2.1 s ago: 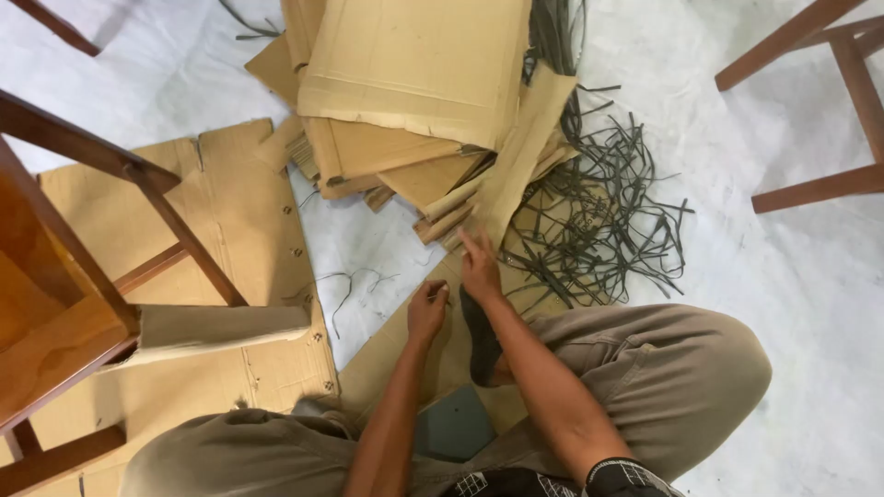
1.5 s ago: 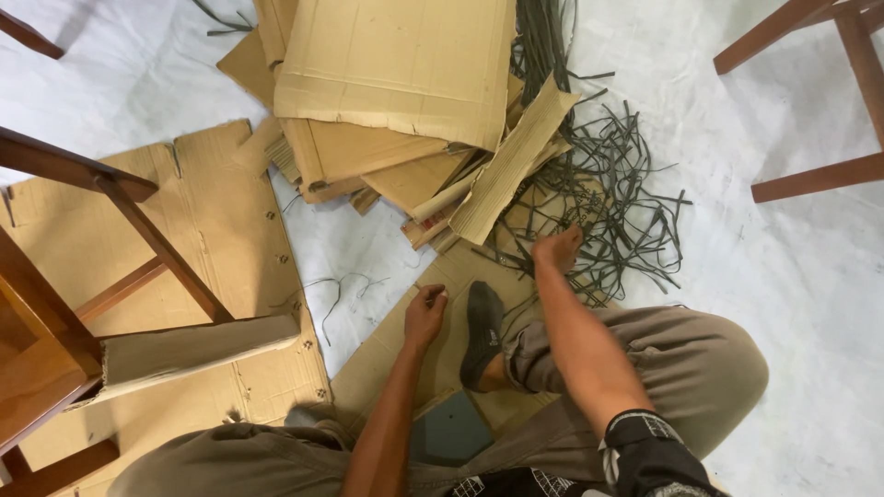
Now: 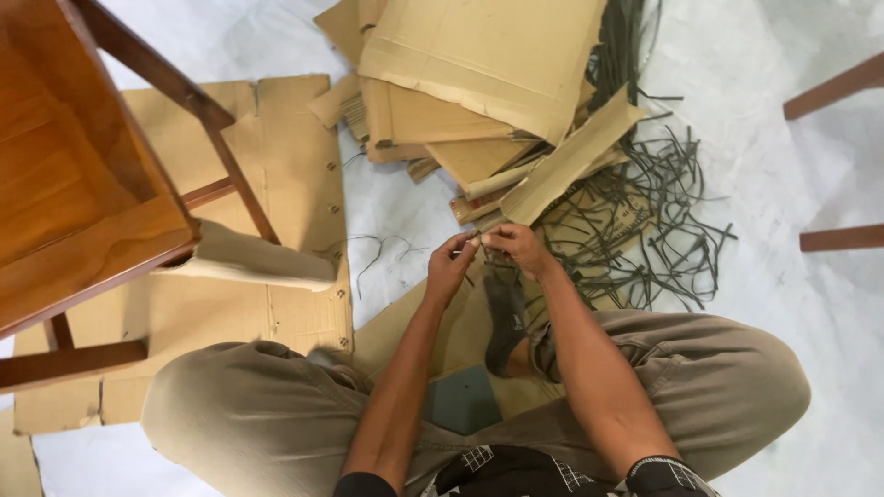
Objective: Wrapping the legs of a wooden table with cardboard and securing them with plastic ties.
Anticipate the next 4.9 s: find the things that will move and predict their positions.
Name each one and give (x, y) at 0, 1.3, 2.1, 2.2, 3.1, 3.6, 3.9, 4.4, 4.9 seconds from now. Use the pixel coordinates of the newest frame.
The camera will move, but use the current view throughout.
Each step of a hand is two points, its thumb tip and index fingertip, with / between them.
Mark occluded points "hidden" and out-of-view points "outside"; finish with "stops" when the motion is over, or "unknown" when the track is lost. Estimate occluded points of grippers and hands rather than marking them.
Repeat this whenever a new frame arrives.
folded cardboard sleeve: (251, 258) (231, 252) (239, 252) (242, 249) (237, 260) (229, 262) (236, 247) (215, 257) (215, 257)
black plastic tie: (479, 240) (285, 244) (268, 226) (276, 224) (249, 225) (188, 250) (210, 262) (212, 267) (242, 263)
left hand: (476, 244)/(473, 235) (262, 262)/(191, 265) (270, 253)/(198, 254) (272, 257)/(198, 253) (190, 232)/(184, 223) (168, 271)/(177, 273) (198, 278)/(202, 273) (213, 276)/(210, 274) (224, 273)/(223, 273)
right hand: (480, 238)/(483, 242) (256, 264)/(249, 227) (267, 232)/(242, 213) (273, 249)/(251, 208) (242, 260)/(225, 230) (229, 260)/(214, 220) (234, 255)/(233, 204) (252, 248)/(250, 244) (267, 270)/(259, 259)

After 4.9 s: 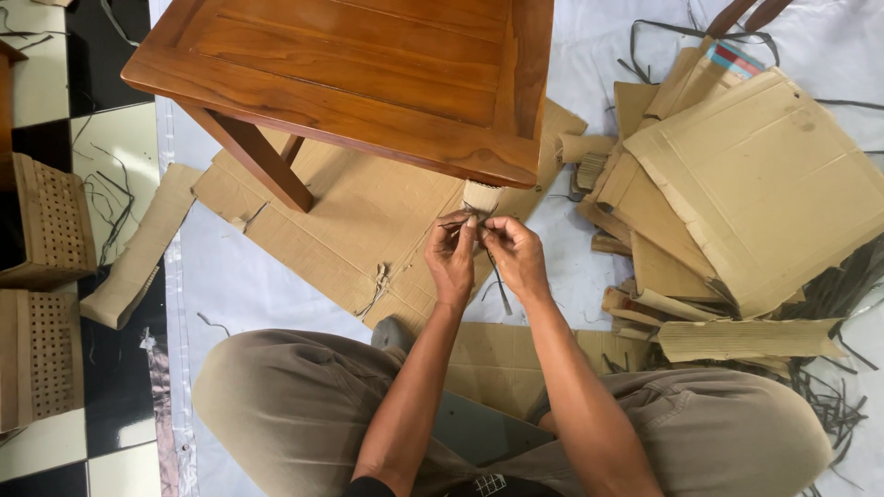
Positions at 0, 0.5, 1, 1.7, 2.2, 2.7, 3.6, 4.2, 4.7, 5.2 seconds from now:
left hand: (471, 219)/(468, 217) (489, 237)/(483, 239) (502, 242)/(496, 245) (477, 229)/(477, 226) (481, 229)/(480, 231) (474, 211)/(479, 216) (480, 228)/(478, 224) (489, 232)/(485, 237) (462, 226)/(470, 223) (478, 236)/(481, 244)
right hand: (481, 237)/(482, 224) (489, 221)/(493, 211) (482, 228)/(489, 217) (493, 228)/(500, 212) (499, 226)/(485, 219) (491, 217)/(488, 217) (496, 228)/(492, 218) (508, 207)/(508, 202) (506, 211)/(506, 208) (503, 213)/(507, 213)

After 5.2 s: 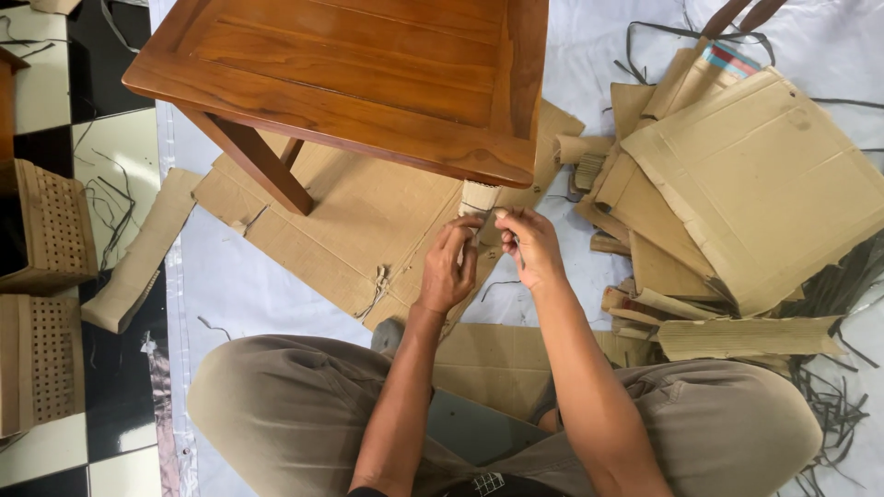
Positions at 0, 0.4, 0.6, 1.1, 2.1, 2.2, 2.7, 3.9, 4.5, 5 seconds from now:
left hand: (472, 238)/(475, 246) (482, 235)/(483, 240) (469, 228)/(482, 225) (482, 220)/(486, 213) (483, 222)/(489, 218) (482, 221)/(489, 217) (484, 218)/(484, 213) (472, 210)/(479, 205) (470, 222)/(474, 207) (518, 269)/(520, 269)
right hand: (498, 216)/(502, 215) (487, 230)/(481, 218) (487, 225)/(483, 219) (491, 224)/(490, 218) (494, 223)/(495, 215) (495, 223)/(500, 215) (493, 225)/(491, 216) (488, 229)/(488, 227) (481, 249)/(481, 242) (522, 281)/(522, 276)

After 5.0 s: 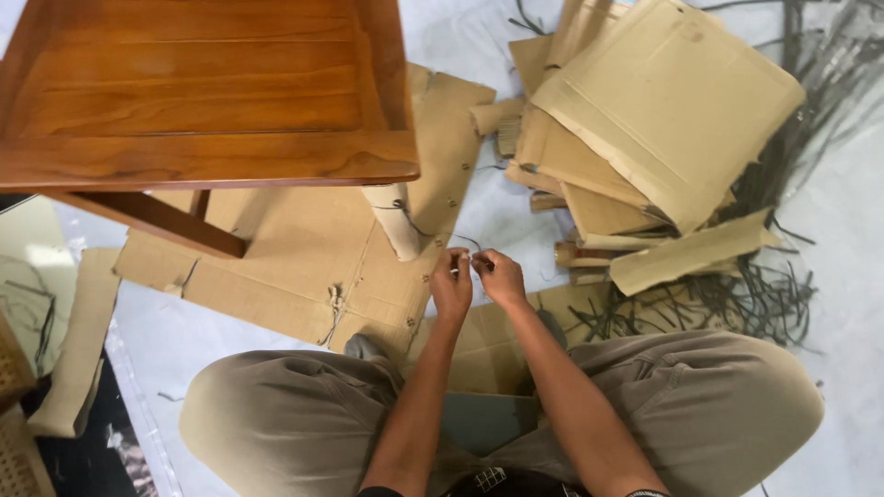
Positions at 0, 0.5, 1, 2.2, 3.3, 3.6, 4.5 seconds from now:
black plastic tie: hidden hidden hidden (605, 297) (464, 263) (471, 249) (380, 203)
left hand: (464, 255)/(467, 254) (515, 302)/(515, 299) (515, 308)/(515, 305) (518, 302)/(518, 299) (446, 253)/(444, 256) (406, 256)/(392, 246) (366, 222)/(367, 225)
right hand: (474, 264)/(474, 259) (578, 287)/(580, 286) (587, 297)/(584, 291) (594, 314)/(594, 308) (475, 269)/(477, 274) (474, 231)/(477, 241) (432, 202)/(429, 201)

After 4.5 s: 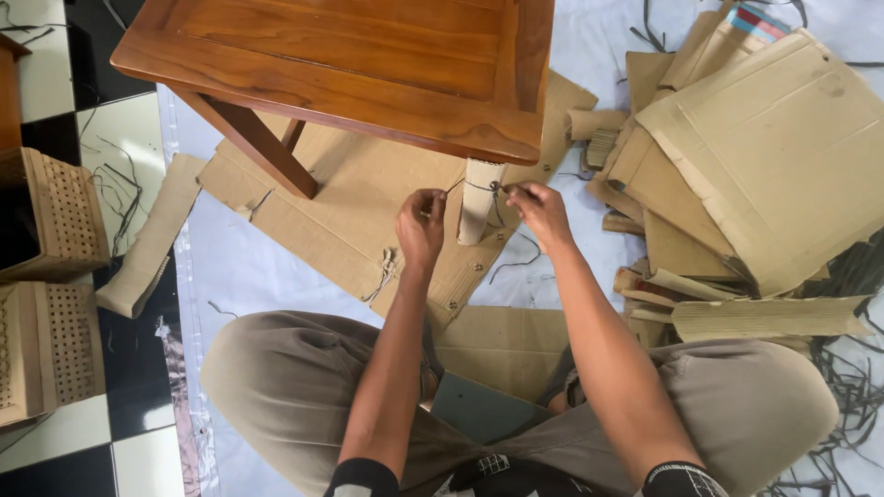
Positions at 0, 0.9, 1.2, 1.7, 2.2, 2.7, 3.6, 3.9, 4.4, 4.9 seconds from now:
black plastic tie: (461, 181) (477, 220) (481, 223) (476, 220) (476, 218) (476, 221) (481, 220) (482, 219) (475, 216) (481, 224)
left hand: (444, 196)/(443, 199) (476, 222)/(472, 222) (482, 222)/(478, 223) (488, 229)/(481, 227) (487, 231)/(484, 233) (489, 239)/(487, 235) (473, 218)/(477, 223) (476, 221)/(475, 223) (478, 232)/(476, 224) (484, 236)/(482, 238)
right hand: (511, 193)/(508, 191) (482, 222)/(486, 216) (481, 235)/(482, 230) (507, 234)/(512, 226) (475, 227)/(476, 216) (477, 225)/(476, 218) (488, 226)/(486, 225) (483, 224)/(488, 222) (485, 226)/(479, 223) (493, 222)/(494, 218)

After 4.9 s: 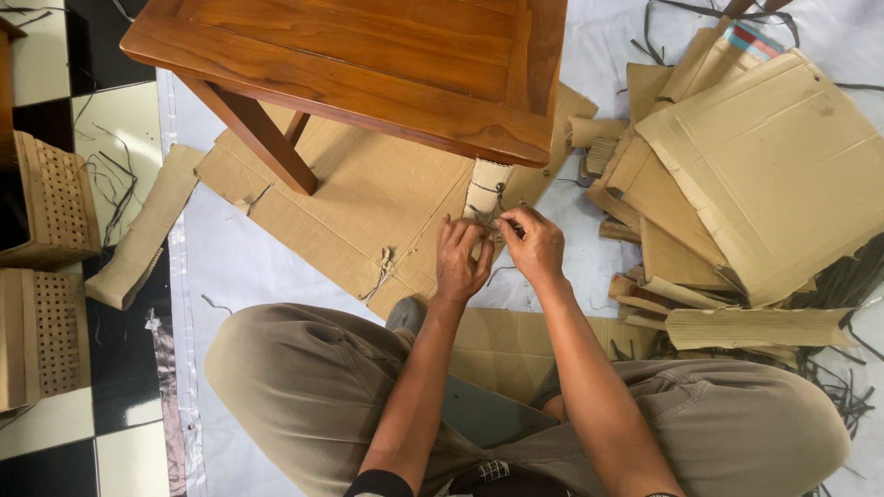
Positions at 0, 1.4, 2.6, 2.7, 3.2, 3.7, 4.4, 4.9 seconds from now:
left hand: (491, 236)/(489, 238) (476, 230)/(477, 234) (483, 219)/(480, 221) stops
right hand: (500, 222)/(503, 218) (501, 226)/(503, 219) (490, 226)/(487, 221) (491, 227)/(488, 222) (489, 232)/(485, 227) (491, 230)/(489, 225) (490, 225)/(490, 219) (484, 231)/(483, 219)

